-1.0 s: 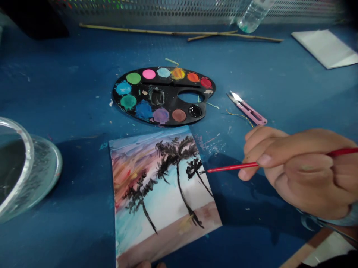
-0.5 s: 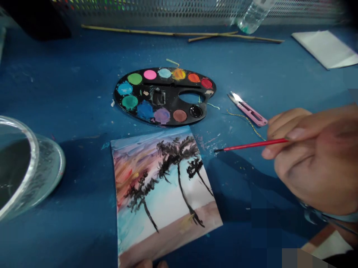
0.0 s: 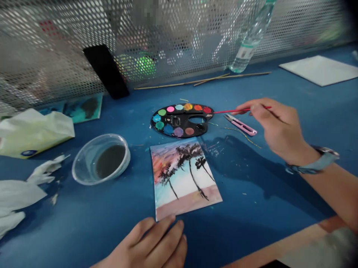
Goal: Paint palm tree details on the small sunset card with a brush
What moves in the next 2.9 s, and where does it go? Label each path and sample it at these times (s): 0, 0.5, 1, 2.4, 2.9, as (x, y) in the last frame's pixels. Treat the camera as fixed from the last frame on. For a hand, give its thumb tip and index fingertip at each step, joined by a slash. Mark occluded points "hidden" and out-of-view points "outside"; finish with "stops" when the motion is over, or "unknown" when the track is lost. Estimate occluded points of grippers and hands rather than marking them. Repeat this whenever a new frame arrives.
red paintbrush: (244, 110) (255, 89) (203, 43) (91, 164) (86, 132)
small crumpled white tissue: (47, 170) (47, 170) (47, 170) (45, 172) outside
left hand: (177, 266)/(184, 244) outside/(179, 242) outside/(177, 254) (37, 177)/(48, 165) outside
right hand: (252, 106)/(237, 112) (261, 80)/(241, 97) (202, 39)/(190, 58) (75, 154)/(92, 164) (73, 111)/(82, 127)

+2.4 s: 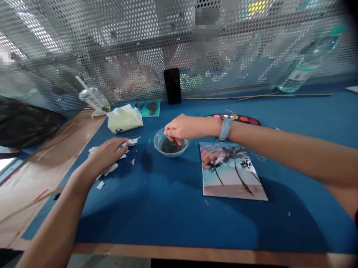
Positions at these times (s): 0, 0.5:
red paintbrush: (173, 140) (176, 118)
small crumpled white tissue: (129, 143) (117, 129)
left hand: (127, 144)/(129, 140) (115, 131)/(119, 123)
right hand: (166, 131)/(173, 140) (174, 104)/(177, 114)

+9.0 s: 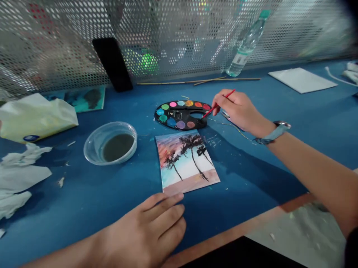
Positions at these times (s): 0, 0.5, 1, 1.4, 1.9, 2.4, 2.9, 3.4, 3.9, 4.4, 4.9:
red paintbrush: (218, 104) (217, 109) (218, 107) (217, 109) (214, 114) (215, 115) (213, 114) (214, 114) (216, 112) (215, 113) (214, 114)
left hand: (175, 240)/(184, 226) (114, 67)/(85, 49) (129, 61)/(102, 45) (129, 67)/(98, 48) (116, 70)/(112, 68) (121, 81)/(118, 77) (121, 82)/(117, 76) (121, 81)/(117, 76) (120, 79)/(116, 74) (111, 60)/(112, 63) (121, 81)/(118, 73)
right hand: (214, 96)/(214, 110) (215, 103)/(213, 117) (216, 100)/(214, 115) (215, 102)/(214, 118) (212, 106)/(211, 123) stops

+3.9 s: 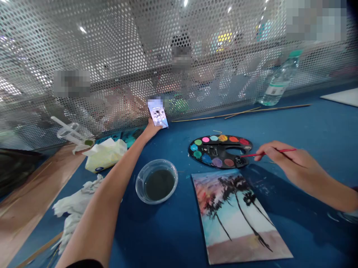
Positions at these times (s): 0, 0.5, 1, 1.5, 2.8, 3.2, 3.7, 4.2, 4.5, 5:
left hand: (161, 119)/(158, 116) (157, 108)/(156, 108) (162, 121)/(160, 115) (161, 122)/(159, 116) (156, 108)/(156, 109) (151, 105)/(154, 108) (147, 103)/(149, 103) (149, 104)/(150, 103) stops

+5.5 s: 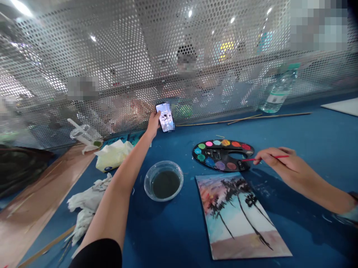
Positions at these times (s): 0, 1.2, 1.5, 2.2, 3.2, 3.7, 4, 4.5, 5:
red paintbrush: (263, 159) (263, 159) (263, 159) (264, 160) (267, 161) (266, 162) (265, 163) (278, 156) (273, 167)
left hand: (159, 111)/(160, 111) (163, 116)/(163, 116) (170, 119)/(170, 118) (169, 123)/(167, 121) (163, 116)/(161, 115) unknown
right hand: (260, 156)/(256, 164) (260, 157)/(254, 164) (260, 157)/(254, 164) (261, 159)/(254, 165) (263, 158)/(259, 167) (262, 158)/(258, 168) (263, 159)/(258, 168) (273, 153)/(263, 160) (273, 162)/(262, 165)

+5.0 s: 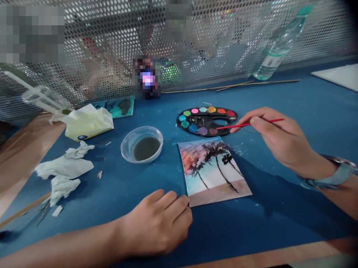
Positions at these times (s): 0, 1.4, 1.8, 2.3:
red paintbrush: (249, 124) (235, 145) (245, 132) (256, 119)
left hand: (189, 220)/(188, 215) (189, 230)/(197, 214) stops
right hand: (251, 119)/(239, 124) (238, 140)/(228, 148) (249, 127)/(237, 133) (261, 112)/(248, 121)

